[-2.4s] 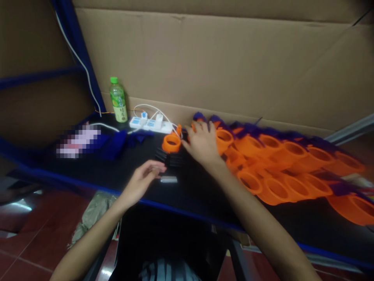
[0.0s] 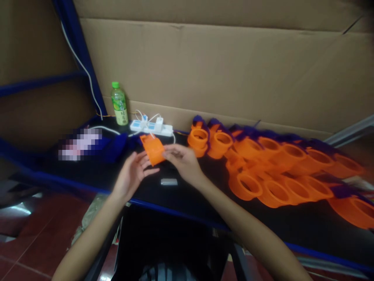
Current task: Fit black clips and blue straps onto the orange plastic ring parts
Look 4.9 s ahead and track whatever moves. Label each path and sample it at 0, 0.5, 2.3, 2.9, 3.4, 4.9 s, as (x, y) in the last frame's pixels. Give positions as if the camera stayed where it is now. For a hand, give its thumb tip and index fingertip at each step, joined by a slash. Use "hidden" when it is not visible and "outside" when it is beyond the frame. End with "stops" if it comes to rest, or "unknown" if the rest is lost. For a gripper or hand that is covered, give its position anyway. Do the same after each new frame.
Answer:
orange plastic ring part: (154, 149) (137, 169) (145, 178) (142, 182) (139, 183) (145, 185)
left hand: (137, 151)/(151, 151) (132, 152)/(139, 148) (143, 158)/(148, 154) (139, 156)/(149, 157) (136, 156)/(148, 157) (143, 158)/(147, 155)
right hand: (164, 152)/(162, 148) (161, 154)/(156, 153) (163, 116)/(167, 120) (153, 137)/(150, 135) (161, 165)/(162, 162) (162, 151)/(160, 149)

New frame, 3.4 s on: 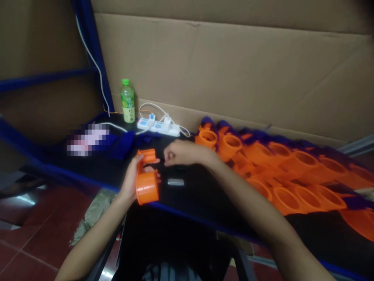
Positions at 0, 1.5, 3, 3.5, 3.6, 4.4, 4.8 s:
orange plastic ring part: (147, 182) (153, 184) (162, 191) (162, 187) (156, 188) (151, 192) (148, 194)
black clip: hidden (170, 157) (162, 159) (157, 157) (155, 156) (152, 158) (150, 159)
left hand: (145, 154)/(156, 156) (152, 157)/(155, 155) (160, 164)/(158, 158) (157, 161)/(154, 156) (151, 156)/(152, 155) unknown
right hand: (169, 164)/(170, 162) (171, 151)/(169, 149) (166, 160)/(167, 158) (166, 157)/(162, 153) (164, 143)/(159, 142) (162, 144)/(159, 137) (161, 148)/(160, 137)

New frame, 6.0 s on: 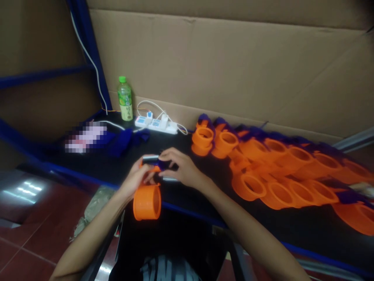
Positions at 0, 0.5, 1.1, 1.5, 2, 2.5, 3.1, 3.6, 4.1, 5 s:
orange plastic ring part: (147, 197) (145, 199) (145, 200) (150, 194) (137, 198) (137, 201) (145, 192) (147, 182) (152, 185) (152, 187)
silver metal strip: (151, 157) (151, 157) (151, 157) hidden hidden hidden hidden hidden hidden (145, 166)
small blue plastic cap: (161, 165) (159, 167) (158, 167) (160, 163) (146, 164) (146, 165) (145, 158) (140, 152) (144, 156) (143, 183)
blue plastic strap: hidden hidden hidden hidden hidden (126, 135) (147, 124) (156, 161) (162, 167) (163, 193)
left hand: (154, 167)/(157, 156) (155, 168)/(156, 157) (155, 169)/(158, 156) (155, 164)/(153, 153) (149, 161)/(148, 161) (152, 165)/(151, 164) (147, 156)/(151, 155) (141, 148)/(149, 149) (153, 158)/(152, 151) (157, 193)/(151, 151)
right hand: (161, 174)/(159, 160) (162, 176)/(160, 162) (160, 174)/(157, 162) (161, 168)/(156, 157) (149, 131)/(145, 136) (128, 135)/(132, 133) (155, 127)/(154, 126) (172, 168)/(168, 171) (170, 173)/(168, 173) (166, 177)/(170, 179)

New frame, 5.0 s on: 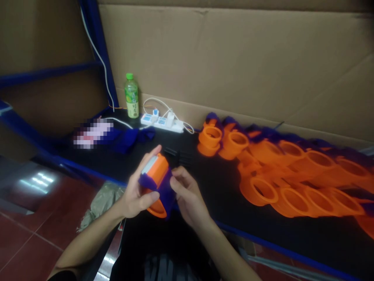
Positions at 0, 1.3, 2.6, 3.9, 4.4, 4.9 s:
orange plastic ring part: (156, 186) (220, 184) (188, 144) stops
orange plastic ring part: (348, 203) (348, 203) (348, 203) (348, 203) outside hidden
small blue plastic cap: (147, 182) (216, 156) (189, 130) (191, 127) stops
blue plastic strap: (167, 192) (230, 167) hidden hidden hidden hidden
left hand: (160, 192)/(156, 149) (173, 181)/(177, 165) (179, 176)/(184, 158) (169, 166)/(178, 153) (157, 166)/(162, 160) (156, 167)/(160, 159)
right hand: (170, 176)/(174, 179) (214, 189)/(225, 169) (182, 147)/(190, 137) unknown

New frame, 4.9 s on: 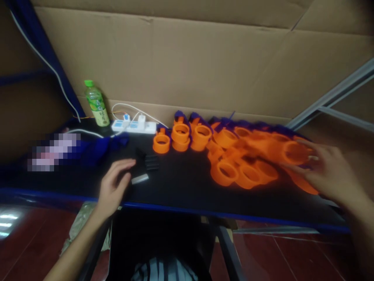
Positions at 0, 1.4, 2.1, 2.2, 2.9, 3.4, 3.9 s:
orange plastic ring part: (286, 152) (127, 193) (133, 201) (133, 203) (134, 195) (138, 200) (126, 196)
silver metal strip: (140, 179) (146, 175) (143, 163) (137, 163) (131, 158) (135, 160) (121, 158)
black clip: hidden hidden hidden hidden (159, 162) (136, 164) (124, 162)
left hand: (130, 172)/(134, 164) (122, 163)/(129, 162) (137, 171)/(141, 166) (137, 172)/(141, 166) (129, 165)/(131, 163) (136, 169)/(137, 164) (119, 161)/(132, 164)
right hand: (277, 155)/(292, 140) (151, 173)/(151, 174) (147, 164)/(144, 164) (143, 164)/(140, 163) (156, 167)/(154, 161) (141, 165)/(139, 166) (139, 153)/(129, 152)

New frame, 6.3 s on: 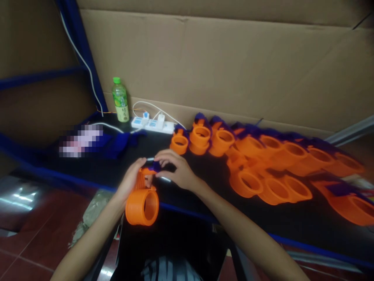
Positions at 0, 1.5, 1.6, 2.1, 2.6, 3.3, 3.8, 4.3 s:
orange plastic ring part: (142, 201) (150, 205) (155, 202) (132, 198) (135, 204) (146, 194) (150, 189) (153, 190)
small blue plastic cap: (155, 166) (153, 171) (155, 169) (137, 163) (142, 170) (143, 161) stops
blue plastic strap: hidden hidden hidden hidden (117, 145) (170, 164) (169, 169) (162, 171)
left hand: (147, 158)/(148, 169) (151, 172)/(150, 162) (149, 172)/(150, 157) (142, 163)/(141, 163) (147, 169)/(146, 167) (146, 160)/(148, 156) (144, 159)/(145, 153) (145, 161)/(145, 153)
right hand: (157, 174)/(155, 162) (158, 174)/(155, 166) (159, 172)/(155, 163) (142, 165)/(136, 146) (127, 146)/(123, 147) (174, 167)/(172, 153) (181, 175)/(178, 162) (174, 178)/(171, 166)

